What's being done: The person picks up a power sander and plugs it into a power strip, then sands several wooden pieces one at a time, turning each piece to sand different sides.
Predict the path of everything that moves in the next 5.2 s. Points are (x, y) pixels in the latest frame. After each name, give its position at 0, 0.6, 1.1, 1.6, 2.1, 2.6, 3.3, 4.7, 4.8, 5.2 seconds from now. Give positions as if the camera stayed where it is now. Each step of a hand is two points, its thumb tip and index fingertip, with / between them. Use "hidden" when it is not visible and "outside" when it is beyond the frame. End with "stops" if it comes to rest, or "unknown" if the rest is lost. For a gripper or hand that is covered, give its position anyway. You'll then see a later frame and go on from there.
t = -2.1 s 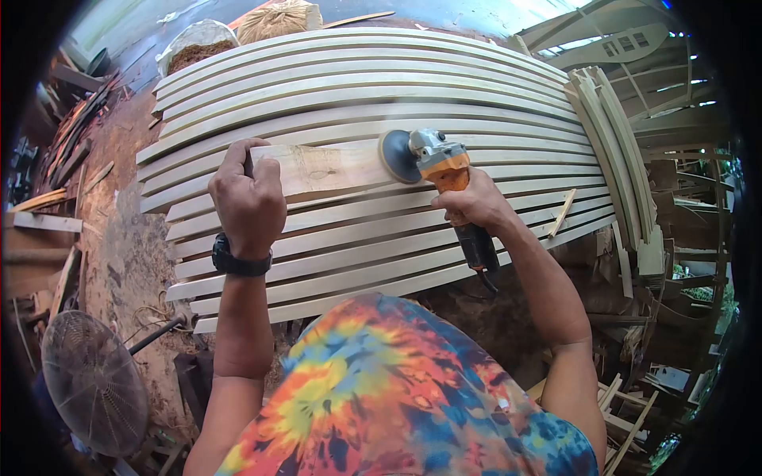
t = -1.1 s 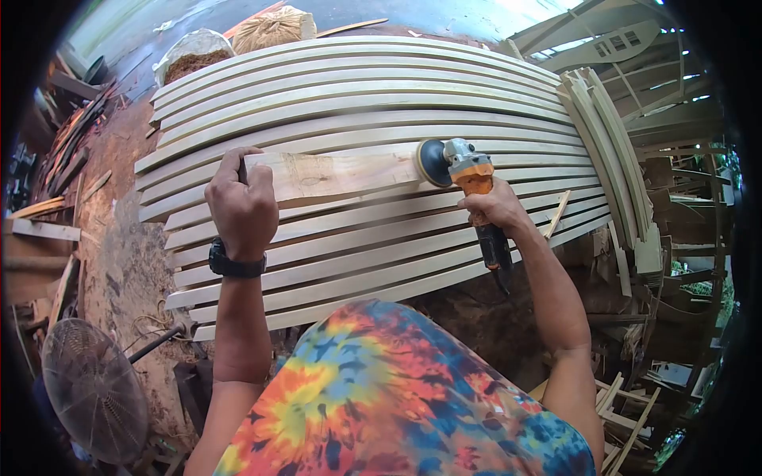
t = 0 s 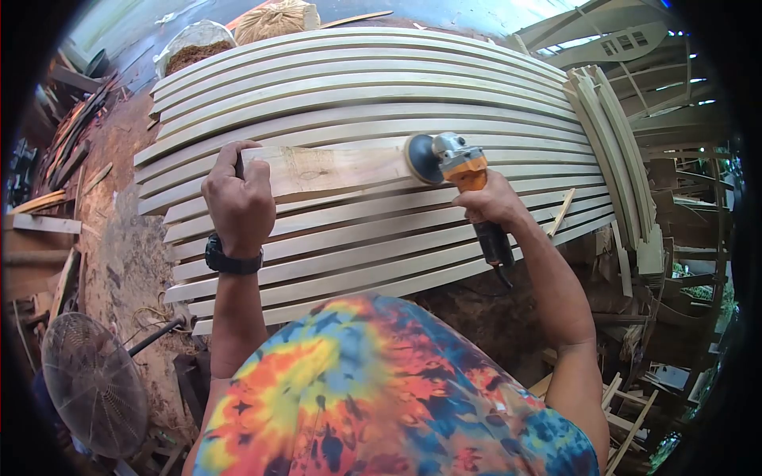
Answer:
orange power sander: (467, 174) (458, 170) (427, 180) (503, 192) (507, 246) (533, 280) (530, 263) (495, 194) (497, 196) (474, 197)
short curved wooden piece: (336, 168) (336, 167) (338, 167) (340, 178) (364, 198) (380, 189) (382, 192) (366, 200) (350, 202) (340, 215)
left hand: (252, 157)/(258, 147) (253, 157)/(258, 146) (253, 158)/(259, 148) (247, 185)/(248, 177) (323, 265)/(324, 265) (320, 172)/(308, 171) (296, 171)/(290, 147) (300, 211)/(294, 196) (275, 215)/(269, 201) (259, 224)/(250, 218)
right hand: (457, 197)/(462, 187) (448, 195)/(454, 186) (421, 207)/(420, 190) (487, 204)/(493, 201) (491, 252)/(493, 248) (514, 286)/(518, 278) (513, 270)/(514, 262) (474, 206)/(484, 200) (476, 208)/(486, 202) (457, 215)/(464, 204)

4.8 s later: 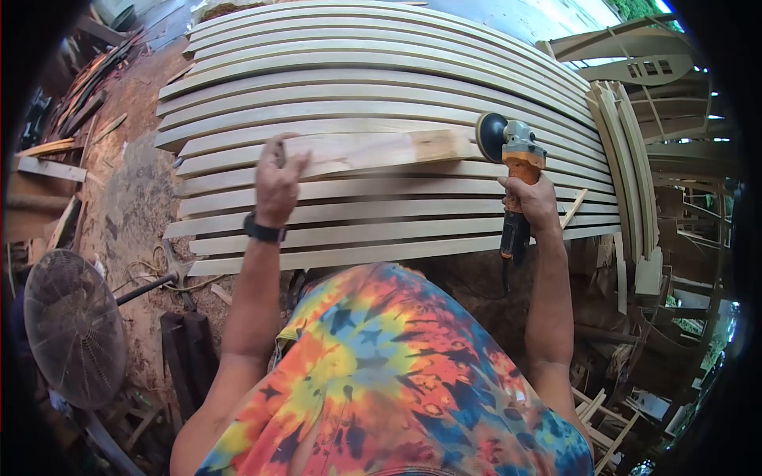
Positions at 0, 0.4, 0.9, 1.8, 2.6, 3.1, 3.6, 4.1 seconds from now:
orange power sander: (522, 168) (500, 166) (491, 161) (487, 159) (484, 159) (479, 158) (476, 159) (484, 162)
left hand: (306, 150)/(301, 137) (291, 151)/(282, 145) (299, 149)/(288, 142) (301, 146)/(288, 139) (303, 142)/(291, 134) stops
right hand: (502, 176)/(510, 174) (483, 180)/(489, 173) (474, 175)/(482, 171) (471, 176)/(479, 169) (468, 177)/(477, 170) (463, 177)/(472, 171) (460, 179)/(469, 169) (470, 182)/(478, 173)

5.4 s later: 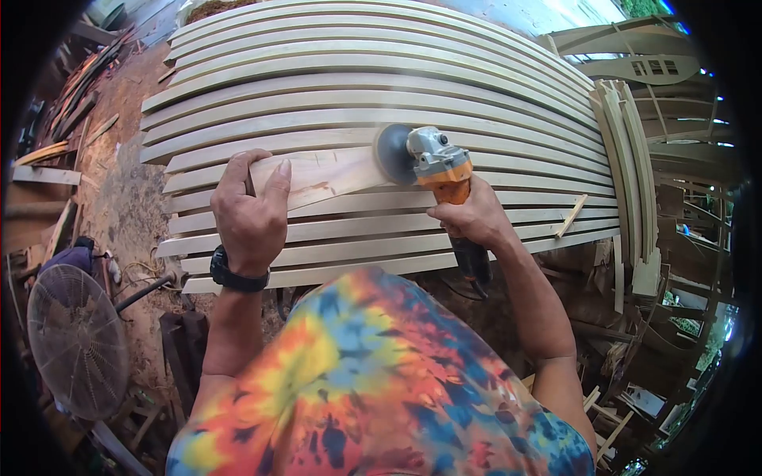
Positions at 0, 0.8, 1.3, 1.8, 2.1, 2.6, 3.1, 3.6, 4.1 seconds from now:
orange power sander: (446, 181) (479, 180) (456, 188) (450, 189) (457, 182) (474, 192) (494, 185) (453, 181) (455, 177)
left hand: (282, 162)/(266, 153) (280, 162)/(266, 153) (282, 160)/(269, 151) (281, 160)/(267, 152) (280, 163)/(267, 153) (278, 161)/(264, 151) (277, 157)/(263, 149) (276, 156)/(266, 148) (261, 153)/(261, 148)
right hand: (434, 205)/(442, 191) (465, 200)/(474, 189) (445, 212)/(454, 197) (439, 215)/(447, 198) (443, 206)/(452, 189) (462, 216)/(470, 195) (481, 204)/(490, 191) (444, 206)/(451, 190) (446, 204)/(452, 185)

